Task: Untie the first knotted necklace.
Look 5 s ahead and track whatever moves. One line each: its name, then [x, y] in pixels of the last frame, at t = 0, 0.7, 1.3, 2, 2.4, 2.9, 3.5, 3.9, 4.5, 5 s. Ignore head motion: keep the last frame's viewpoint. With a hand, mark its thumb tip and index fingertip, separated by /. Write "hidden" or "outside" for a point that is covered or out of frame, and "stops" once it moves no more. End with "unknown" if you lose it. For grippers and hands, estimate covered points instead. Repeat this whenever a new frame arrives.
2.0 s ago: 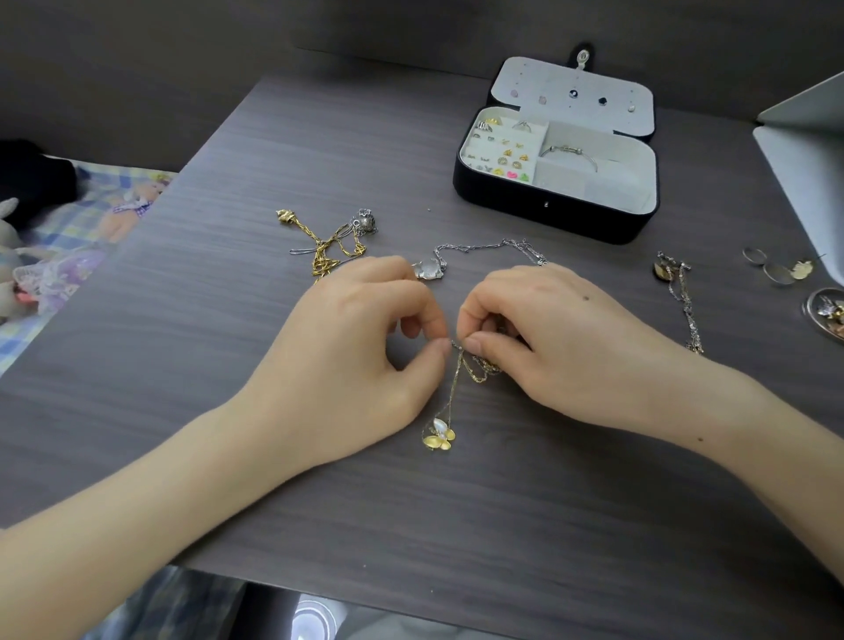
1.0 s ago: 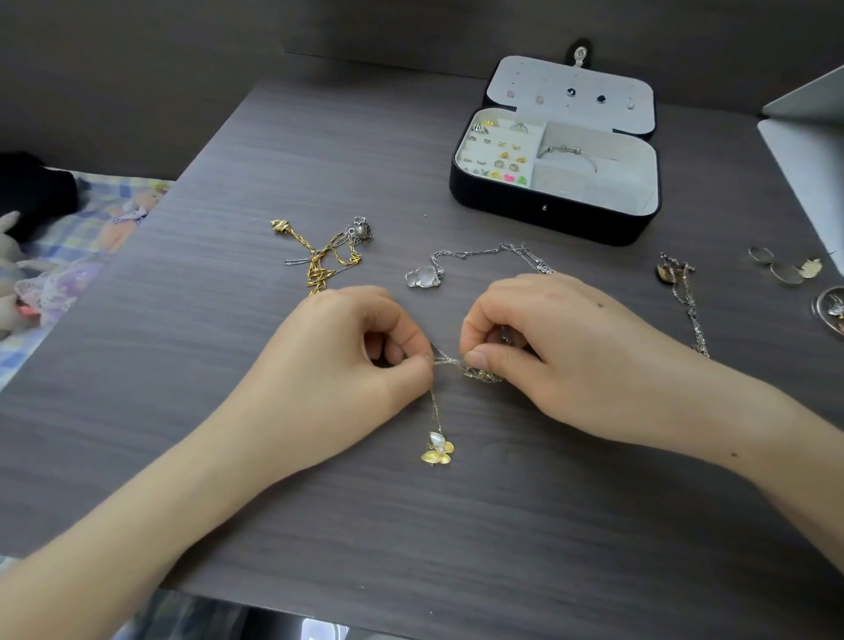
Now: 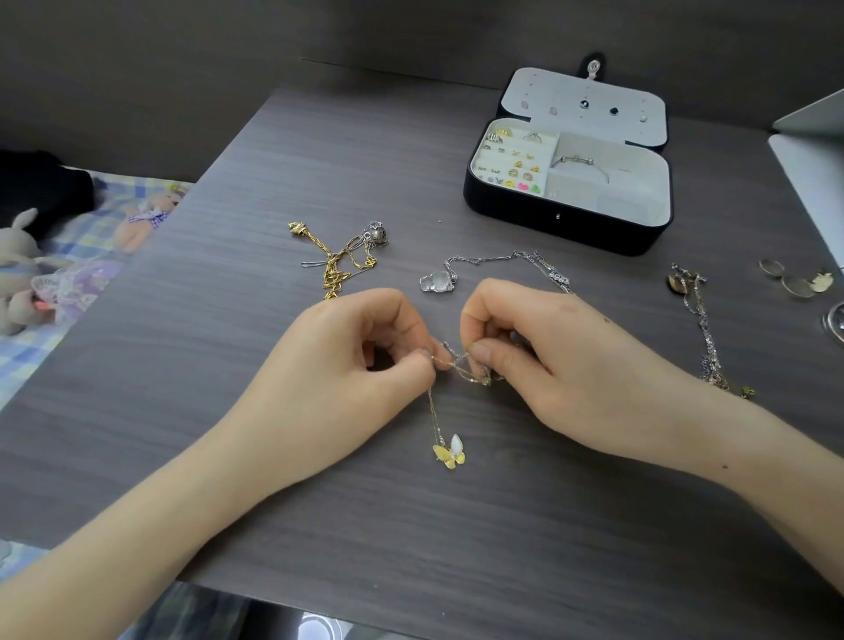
tangled gold and silver necklace chains with butterfly pendant: [455, 376] [453, 376] [447, 375] [449, 372] [432, 358] [424, 349] [408, 357] [417, 356] [413, 355] [426, 354]
left hand: [431, 360]/[434, 375] [429, 351]/[423, 365] [403, 367]/[410, 367] [440, 369]/[432, 348] [421, 330]/[417, 342] [420, 314]/[410, 332] [400, 311]/[389, 332] [403, 322]/[387, 342] [414, 352]/[411, 340] [387, 339]/[384, 342]
right hand: [472, 348]/[474, 360] [468, 365]/[445, 350] [469, 332]/[442, 320] [443, 325]/[435, 310] [444, 321]/[436, 314] [440, 307]/[422, 303] [411, 337]/[426, 347] [445, 344]/[453, 354] [423, 341]/[440, 351] [445, 340]/[457, 351]

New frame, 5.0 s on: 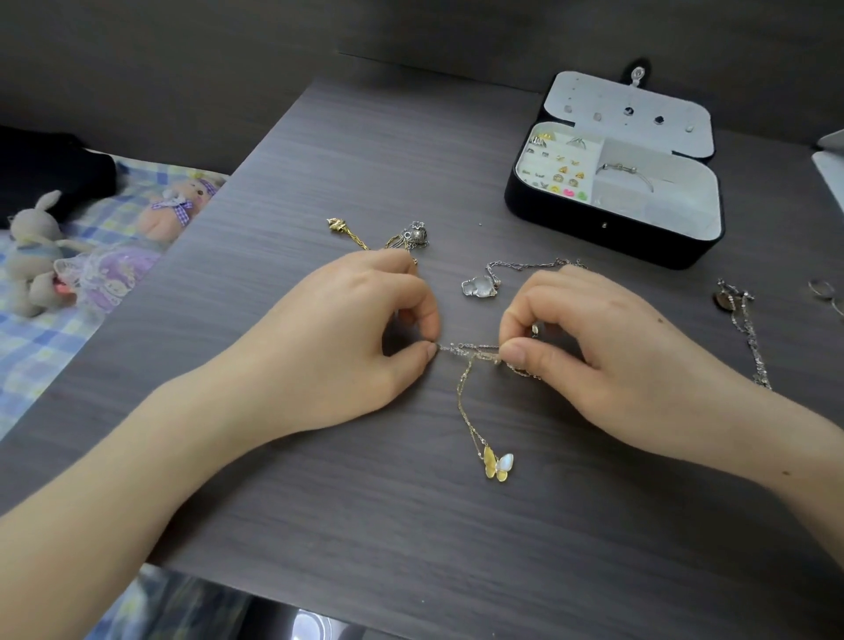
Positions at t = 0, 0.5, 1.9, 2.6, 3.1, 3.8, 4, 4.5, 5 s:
tangled gold and silver necklace chains with butterfly pendant: [472, 362] [485, 368] [495, 389] [489, 401] [492, 384] [494, 387] [493, 389] [492, 392] [506, 400]
left hand: [431, 344]/[427, 346] [425, 359]/[433, 347] [478, 382]/[477, 377] [464, 379]/[471, 383] [454, 361]/[454, 367] [455, 363]/[456, 371] [455, 365]/[458, 371] [453, 369]/[467, 369] [449, 381]/[476, 388]
right hand: [497, 348]/[507, 360] [512, 347]/[525, 362] [517, 386]/[533, 397] [518, 385]/[502, 374] [512, 407]/[507, 376] [527, 399]/[523, 395] [527, 396]/[519, 396] [499, 451]/[493, 439] [529, 447]/[518, 449]

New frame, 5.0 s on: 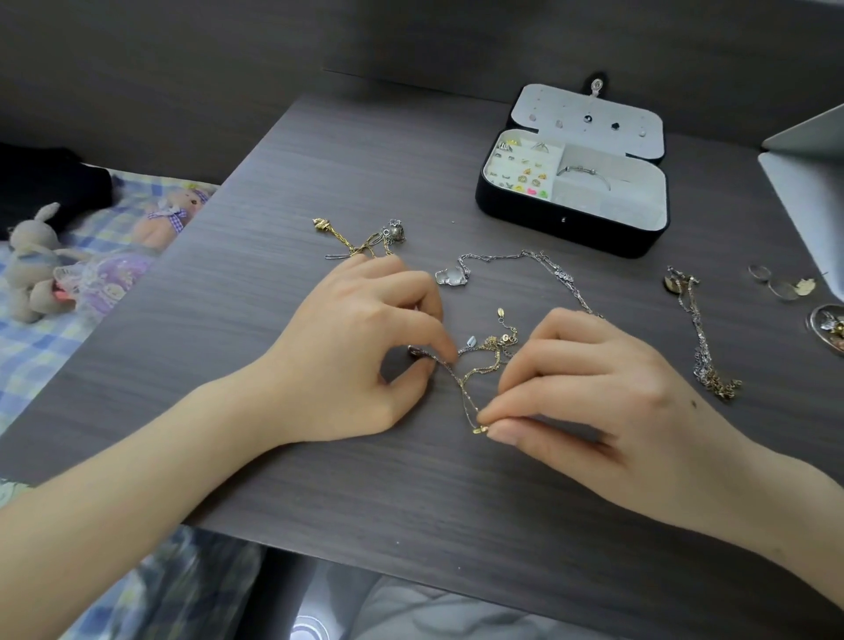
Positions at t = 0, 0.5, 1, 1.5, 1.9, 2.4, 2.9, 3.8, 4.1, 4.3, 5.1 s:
tangled gold and silver necklace chains with butterfly pendant: [472, 371] [478, 370] [475, 362] [461, 371] [453, 364] [463, 377] [477, 372] [467, 379] [466, 382] [453, 400] [459, 403]
left hand: [424, 358]/[448, 364] [455, 365]/[449, 373] [455, 341]/[440, 356] [462, 340]/[452, 355] [455, 339]/[441, 354] [454, 341]/[440, 350] [452, 370]/[438, 379] [419, 408]/[426, 410] [419, 410]/[433, 407] [412, 407]/[427, 406] [416, 414]/[437, 413]
right hand: [487, 404]/[481, 411] [499, 377]/[486, 386] [489, 329]/[486, 346] [476, 339]/[462, 358] [451, 374]/[464, 379] [472, 443]/[467, 451] [497, 435]/[510, 429] [514, 399]/[506, 409] [488, 442]/[494, 456] [469, 401]/[466, 403] [474, 399]/[495, 409]

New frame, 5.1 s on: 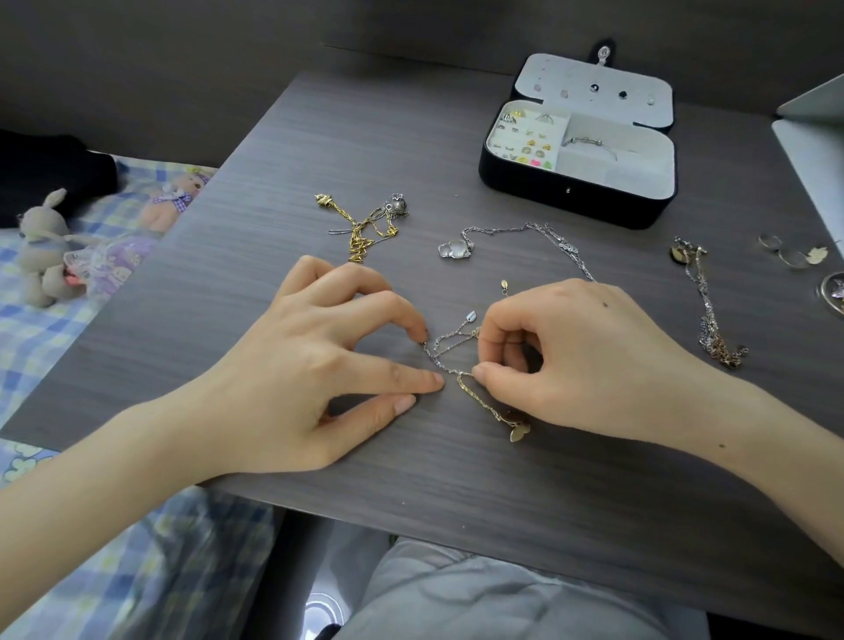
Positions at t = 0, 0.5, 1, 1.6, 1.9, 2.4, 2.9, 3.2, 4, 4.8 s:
left hand: [420, 382]/[441, 382] [415, 375]/[428, 348] [418, 372]/[436, 359] [414, 368]/[432, 362] [412, 369]/[427, 369] [415, 372]/[430, 359] [418, 370]/[430, 354] [419, 367]/[440, 364] [420, 379]/[444, 378] [413, 375]/[435, 371]
right hand: [477, 368]/[498, 377] [437, 352]/[476, 354] [446, 354]/[480, 359] [437, 348]/[478, 350] [442, 344]/[482, 343] [426, 360]/[480, 348] [426, 355]/[488, 342] [438, 354]/[483, 347] [428, 360]/[482, 349] [449, 363]/[485, 362]

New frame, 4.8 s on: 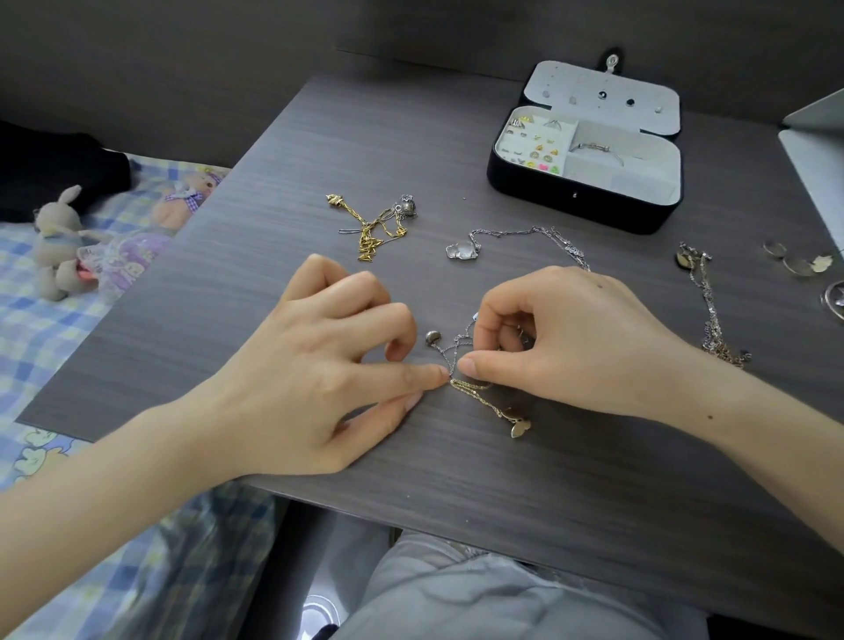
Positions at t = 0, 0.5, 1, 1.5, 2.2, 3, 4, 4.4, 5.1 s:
tangled gold and silver necklace chains with butterfly pendant: [459, 380] [460, 377] [458, 379] [455, 381] [455, 379] [473, 365] [452, 373] [456, 374] [452, 381]
left hand: [420, 371]/[441, 368] [420, 374]/[444, 373] [416, 378]/[434, 377] [412, 375]/[427, 374] [411, 376]/[414, 378] [413, 374]/[411, 365] [436, 358]/[421, 366] [429, 337]/[403, 353] [414, 347]/[403, 364]
right hand: [455, 361]/[491, 360] [427, 338]/[481, 340] [430, 360]/[493, 345] [451, 359]/[434, 380] [477, 367]/[457, 381] [499, 428]/[510, 418] [470, 392]/[460, 388] [472, 436]/[473, 409] [463, 431]/[474, 399]

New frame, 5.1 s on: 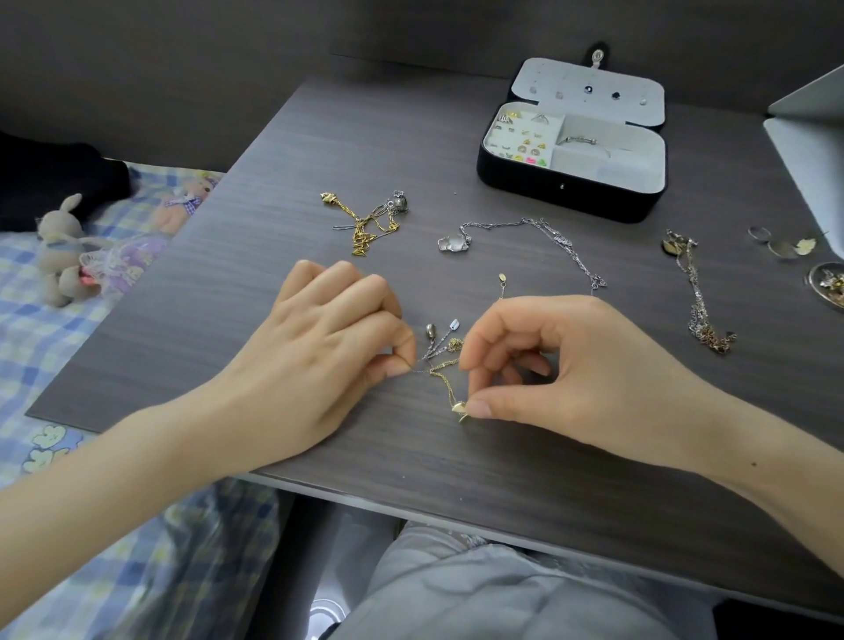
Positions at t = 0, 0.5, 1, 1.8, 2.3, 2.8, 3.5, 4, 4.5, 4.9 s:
tangled gold and silver necklace chains with butterfly pendant: [443, 366] [442, 360] [428, 362] [420, 364] [420, 376] [415, 381] [427, 365] [457, 357] [467, 351] [460, 342]
left hand: [406, 334]/[397, 352] [418, 318]/[411, 334] [418, 329]/[410, 342] [412, 332]/[406, 344] [405, 350]/[390, 367] [406, 353]/[388, 367] [401, 353]/[384, 370] [412, 375]/[399, 380] [455, 344]/[444, 340] [371, 264]/[370, 261]
right hand: [455, 412]/[463, 380] [455, 405]/[460, 343] [416, 395]/[459, 359] [423, 351]/[433, 360] [428, 378]/[435, 397] [410, 379]/[413, 382] [421, 370]/[449, 356] [533, 454]/[534, 427] [500, 327]/[513, 319] [494, 320]/[511, 325]

